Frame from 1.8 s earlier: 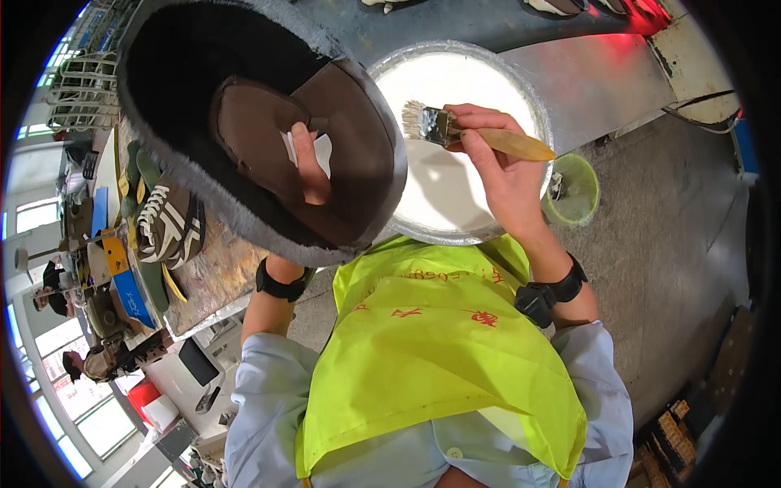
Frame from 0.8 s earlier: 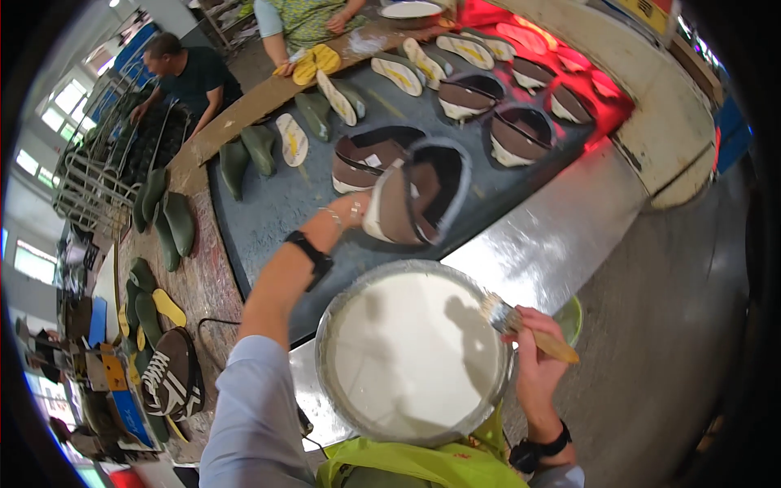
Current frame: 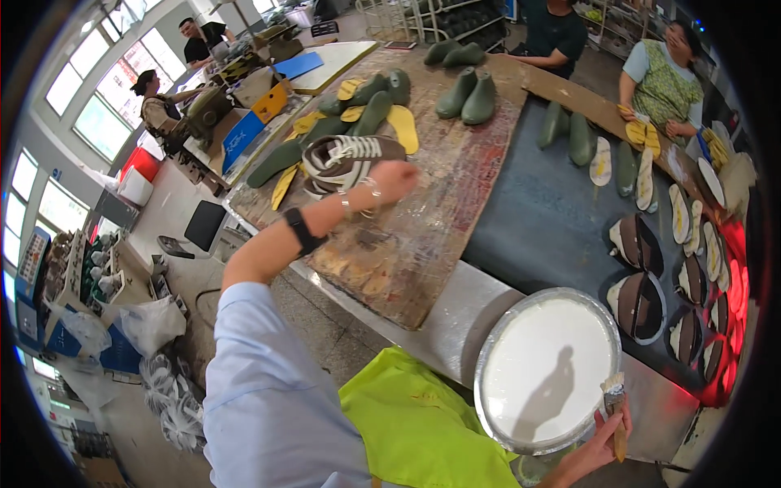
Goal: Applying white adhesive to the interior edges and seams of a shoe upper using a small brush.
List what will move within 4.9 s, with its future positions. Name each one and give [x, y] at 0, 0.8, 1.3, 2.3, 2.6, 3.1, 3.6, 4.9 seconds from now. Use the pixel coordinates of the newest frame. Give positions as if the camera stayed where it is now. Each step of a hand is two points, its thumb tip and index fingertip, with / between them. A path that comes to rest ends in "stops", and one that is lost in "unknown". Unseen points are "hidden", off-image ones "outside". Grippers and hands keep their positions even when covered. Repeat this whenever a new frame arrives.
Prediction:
wooden-handled glue brush: [616, 415] [596, 381] [568, 355] [592, 385] [588, 378] [585, 380] [582, 377] [592, 418]
brown shoe upper with white stripes: [351, 159] [337, 162] [363, 168] [410, 217] [409, 219] [410, 217] [411, 218] [395, 192]
brown shoe upper with white stripes: [342, 181] [363, 182] [392, 177] [436, 218] [439, 218] [441, 217] [439, 218] [422, 206]
left hand: [416, 182]/[416, 173] [307, 198]/[306, 178] [347, 215]/[344, 195] [432, 266]/[406, 244] [438, 262]/[408, 243] [438, 259]/[406, 242] [439, 258]/[407, 240] [401, 227]/[375, 214]
right hand: [622, 415]/[624, 405] [604, 381]/[605, 368] [571, 357]/[569, 343] [597, 387]/[593, 378] [593, 381]/[589, 376] [597, 388]/[592, 379] [594, 388]/[588, 381] [595, 423]/[593, 415]

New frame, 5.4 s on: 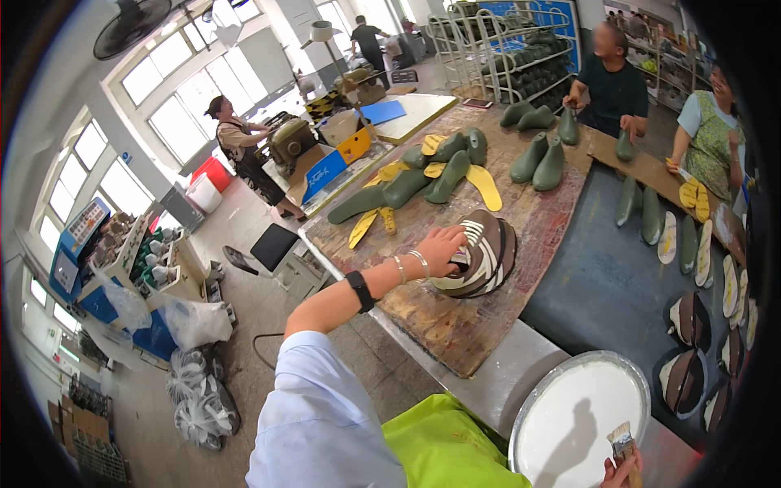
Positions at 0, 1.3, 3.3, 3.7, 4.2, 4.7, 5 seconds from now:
wooden-handled glue brush: [626, 454] [604, 426] [595, 447] [600, 438] [565, 459] [603, 444] [607, 450]
brown shoe upper with white stripes: [470, 250] [526, 371] [568, 359] [583, 371] [574, 335] [566, 309] [574, 311]
left hand: [453, 266]/[465, 240] [484, 350]/[506, 332] [521, 375]/[538, 350] [533, 368]/[554, 362] [553, 325]/[563, 324] [553, 311]/[563, 316] [555, 314]/[564, 322]
right hand: [632, 454]/[630, 450] [601, 421]/[598, 419] [598, 443]/[596, 434] [594, 434]/[601, 428] [560, 455]/[558, 447] [602, 444]/[605, 433] [601, 442]/[605, 434]

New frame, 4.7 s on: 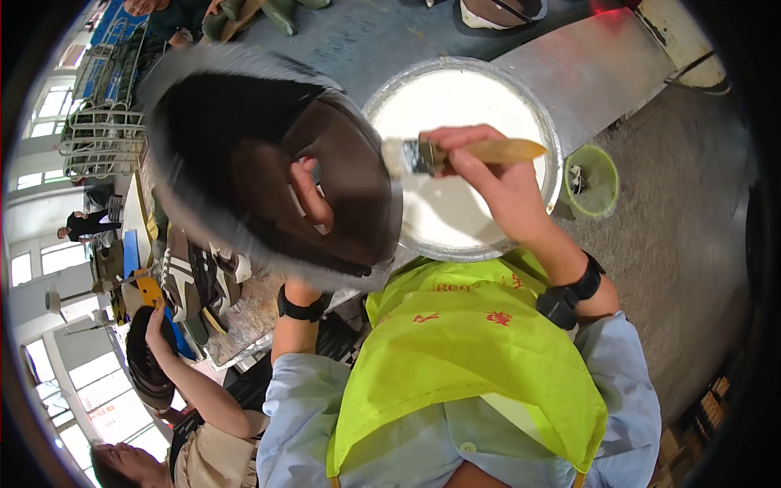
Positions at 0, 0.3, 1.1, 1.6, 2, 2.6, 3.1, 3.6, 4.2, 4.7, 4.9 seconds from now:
wooden-handled glue brush: [461, 154] [470, 151] [464, 168] [491, 143] [547, 100] [539, 110] [538, 150] [523, 158] [466, 138] [441, 130] [466, 135]
brown shoe upper with white stripes: [275, 165] [275, 158] [259, 197] [303, 68] [350, 40] [354, 16] stops
brown shoe upper with white stripes: [233, 220] [233, 220] [233, 220] [233, 220] [233, 220] [233, 220] [236, 227] [169, 282] [312, 221] [377, 224] [364, 212]
left hand: [284, 174]/[299, 159] [284, 175]/[303, 162] [270, 165]/[264, 159] [280, 105]/[268, 88] [345, 60]/[354, 62] [288, 119]/[295, 113] [247, 254]/[219, 227] [198, 328]/[177, 318] [304, 254]/[278, 227] [357, 234]/[358, 205] [351, 231]/[351, 198]
right hand: [459, 156]/[446, 146] [450, 160]/[440, 151] [465, 167]/[447, 155] [495, 138]/[473, 131] [554, 98]/[541, 94] [547, 96]/[536, 93] [556, 141]/[537, 129] [530, 150]/[513, 142] [465, 140]/[463, 141] [429, 141]/[421, 133] [452, 144]/[446, 138]

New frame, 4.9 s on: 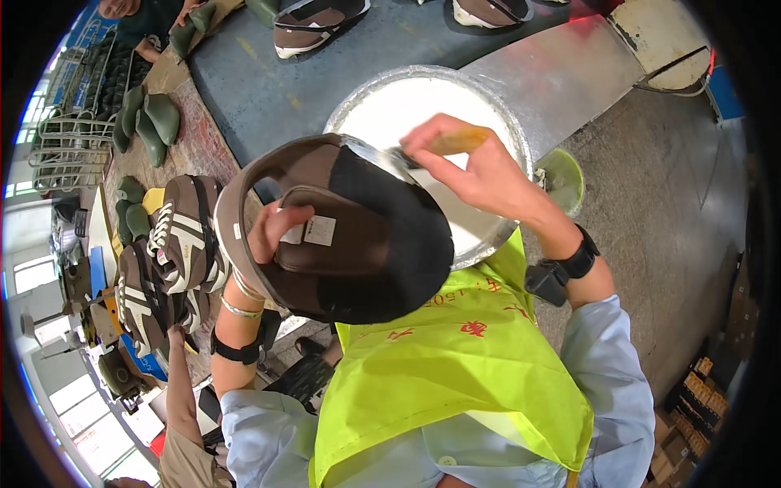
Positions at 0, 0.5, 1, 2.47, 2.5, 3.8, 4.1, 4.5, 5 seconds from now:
wooden-handled glue brush: [437, 146] [458, 163] [451, 101] [435, 221] [435, 223] [466, 154] [520, 117] [530, 115] [493, 123]
brown shoe upper with white stripes: [333, 229] [298, 220] [362, 210] [283, 155] [283, 156] [283, 116] outside [364, 35] [327, 42]
left hand: [319, 248]/[319, 214] [262, 239]/[255, 218] [348, 260]/[353, 246] [286, 170]/[288, 154] [281, 166]/[285, 150] [302, 145]/[312, 143] [294, 56]/[317, 52] [351, 59]/[360, 57] [280, 97]/[260, 95]
right hand: [423, 156]/[417, 150] [447, 168]/[442, 170] [436, 107]/[431, 95] [428, 225]/[416, 215] [429, 233]/[417, 223] [458, 162]/[450, 151] [515, 123]/[514, 109] [526, 117]/[524, 109] [494, 125]/[485, 113]

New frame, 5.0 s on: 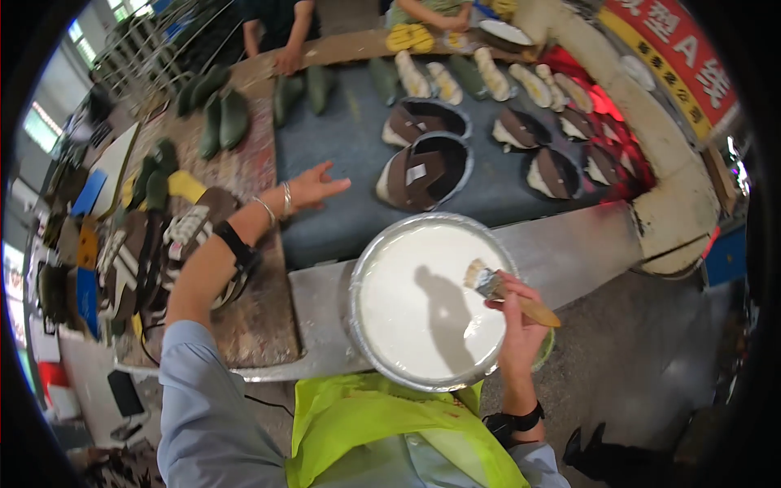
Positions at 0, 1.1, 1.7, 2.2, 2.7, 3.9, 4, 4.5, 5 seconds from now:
wooden-handled glue brush: [510, 294] [518, 323] [503, 345] [453, 300] [462, 308] [452, 295] [462, 300] [456, 307] [463, 284]
brown shoe upper with white stripes: [195, 238] [199, 243] [202, 241] [226, 298] [352, 322] [355, 317] [349, 312] [349, 301] [367, 232]
left hand: [350, 182]/[329, 164] [196, 240]/[215, 202] [172, 236]/[187, 210] [223, 335]/[207, 305] [324, 317]/[334, 299] [337, 303]/[347, 284] [326, 289]/[331, 267] [357, 295]/[360, 275] [429, 312]/[432, 301]
right hand: [510, 296]/[507, 285] [527, 322]/[522, 311] [502, 344]/[498, 331] [449, 301]/[448, 297] [456, 309]/[449, 304] [448, 302]/[447, 295] [453, 305]/[452, 298] [447, 297]/[435, 302] [463, 277]/[452, 273]

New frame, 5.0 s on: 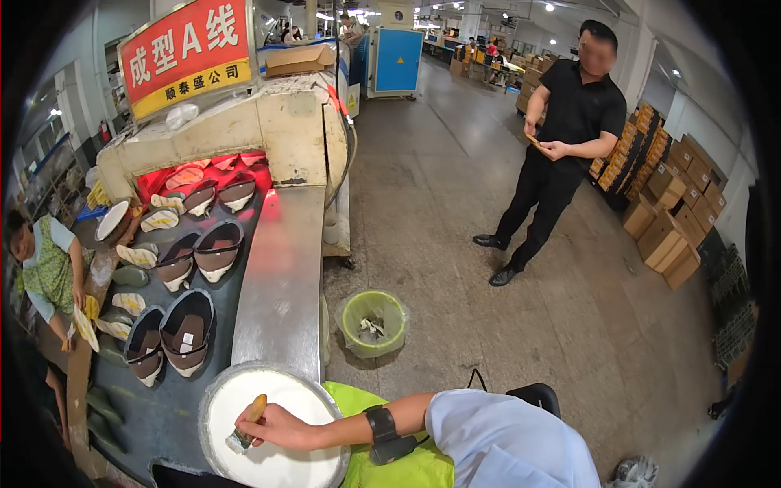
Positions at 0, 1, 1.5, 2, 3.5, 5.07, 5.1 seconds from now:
wooden-handled glue brush: [248, 423] [272, 439] [247, 432] [285, 473] [250, 363] [258, 428] [257, 429]
brown shoe upper with white stripes: [195, 476] [206, 481] [206, 482] outside [142, 426] [140, 437] [140, 437]
left hand: [279, 448]/[278, 437] outside/[225, 483] outside/[215, 484] outside/[200, 486] [167, 443]/[166, 438] unknown
right hand: [238, 424]/[239, 428] [267, 447]/[265, 447] [250, 439]/[239, 437] [289, 477]/[281, 479] [248, 362]/[246, 358] [260, 431]/[261, 430] [260, 433]/[260, 432]

